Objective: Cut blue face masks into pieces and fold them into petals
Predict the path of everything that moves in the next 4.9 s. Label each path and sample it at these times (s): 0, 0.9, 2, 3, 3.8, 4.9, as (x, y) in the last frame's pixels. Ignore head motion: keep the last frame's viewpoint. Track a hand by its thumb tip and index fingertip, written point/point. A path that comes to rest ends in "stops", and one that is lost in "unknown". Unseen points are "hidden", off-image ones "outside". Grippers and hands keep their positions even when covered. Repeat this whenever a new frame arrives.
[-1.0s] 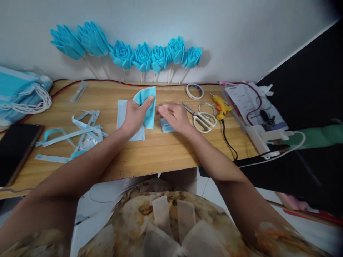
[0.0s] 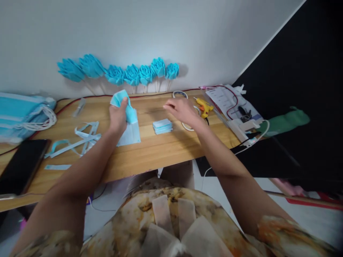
blue face mask piece: (124, 106) (138, 113) (141, 114) (143, 121) (141, 114) (129, 106)
left hand: (126, 95)/(123, 102) (144, 103)/(137, 110) (149, 107)/(144, 110) (151, 114)/(143, 119) (146, 106)/(140, 113) (131, 95)/(129, 102)
right hand: (164, 107)/(167, 111) (140, 110)/(148, 121) (145, 105)/(152, 116) (151, 107)/(154, 115) (144, 114)/(151, 119) (186, 112)/(185, 115)

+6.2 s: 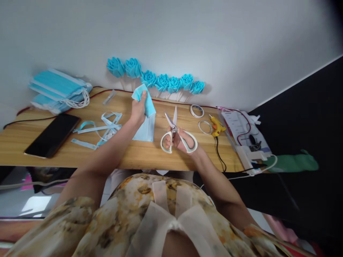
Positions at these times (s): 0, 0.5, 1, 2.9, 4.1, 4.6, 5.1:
blue face mask piece: (145, 99) (145, 100) (147, 101) (150, 102) (150, 102) (151, 102) (153, 104)
white-handled scissors: (175, 132) (166, 135) (165, 133) (163, 128) stops
left hand: (145, 89)/(145, 94) (143, 90)/(146, 94) (148, 91)/(149, 95) (152, 94)/(153, 99) (149, 93)/(151, 97) (151, 93)/(152, 100) (155, 96)/(154, 105)
right hand: (178, 129)/(167, 133) (165, 131)/(159, 136) (164, 129)/(157, 133) (161, 125)/(156, 128) (158, 125)/(156, 128) (164, 125)/(158, 128) (163, 123)/(162, 128)

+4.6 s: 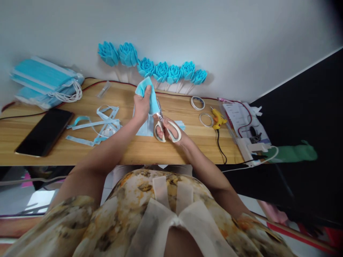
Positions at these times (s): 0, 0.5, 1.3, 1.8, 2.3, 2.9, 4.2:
blue face mask piece: (149, 94) (152, 96) (150, 97) (150, 98) (151, 96) (150, 96) (154, 99)
left hand: (149, 83)/(151, 92) (154, 87)/(153, 97) (151, 86)/(150, 95) (150, 86)/(149, 96) (150, 85)/(149, 95) (151, 85)/(149, 95) (159, 92)/(156, 97)
right hand: (164, 119)/(158, 122) (164, 117)/(162, 121) (162, 114)/(158, 115) (161, 117)/(156, 111) (166, 115)/(161, 119) (167, 117)/(160, 120) (170, 115)/(162, 118)

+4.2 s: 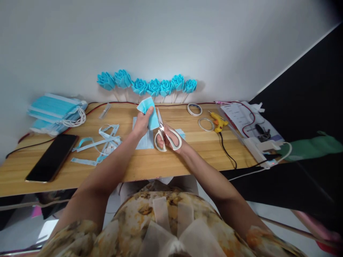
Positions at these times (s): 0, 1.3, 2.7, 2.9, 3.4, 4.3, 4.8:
white-handled scissors: (163, 131) (166, 122) (166, 125) (166, 125) (167, 123) (167, 124) (165, 126)
left hand: (153, 106)/(151, 111) (156, 111)/(155, 112) (157, 114)/(156, 114) (156, 114)/(154, 113) (158, 114)/(155, 113) (157, 113)/(156, 112) (148, 104)/(149, 105)
right hand: (164, 125)/(159, 129) (161, 114)/(160, 122) (165, 118)/(161, 126) (165, 118)/(160, 126) (165, 115)/(162, 125) (168, 118)/(159, 118) (164, 122)/(156, 120)

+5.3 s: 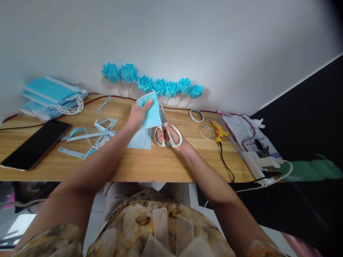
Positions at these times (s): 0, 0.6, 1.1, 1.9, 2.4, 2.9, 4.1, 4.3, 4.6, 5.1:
blue face mask piece: (151, 110) (151, 111) (151, 112) (155, 115) (156, 115) (156, 116) (153, 119) (153, 119) (157, 121) (156, 121)
left hand: (154, 99)/(151, 103) (154, 100)/(151, 103) (156, 102)/(154, 105) (160, 107)/(155, 110) (162, 108)/(158, 111) (161, 108)/(157, 110) (159, 107)/(156, 110) (159, 107)/(156, 110) (163, 111)/(159, 113) (163, 111)/(158, 114)
right hand: (167, 121)/(158, 124) (168, 121)/(158, 124) (168, 121)/(161, 124) (170, 120)/(161, 125) (171, 118)/(161, 122) (169, 120)/(160, 113) (169, 120)/(158, 120) (171, 119)/(161, 125) (173, 116)/(164, 130) (173, 118)/(162, 123)

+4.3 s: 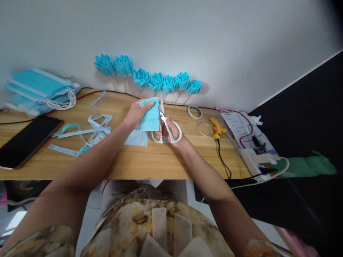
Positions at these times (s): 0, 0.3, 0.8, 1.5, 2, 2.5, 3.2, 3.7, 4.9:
blue face mask piece: (150, 115) (153, 117) (153, 117) (152, 117) (149, 114) (151, 113) (156, 115) (165, 111) (165, 113)
white-handled scissors: (165, 122) (167, 120) (166, 120) (165, 121) (170, 117) (189, 119) (205, 134) stops
right hand: (168, 114)/(158, 121) (170, 112)/(160, 126) (170, 113)/(159, 119) (166, 117)/(159, 116) (171, 113)/(159, 107) (186, 124)/(188, 114) (158, 120)/(158, 118) (173, 108)/(175, 109) (175, 110)/(178, 105)

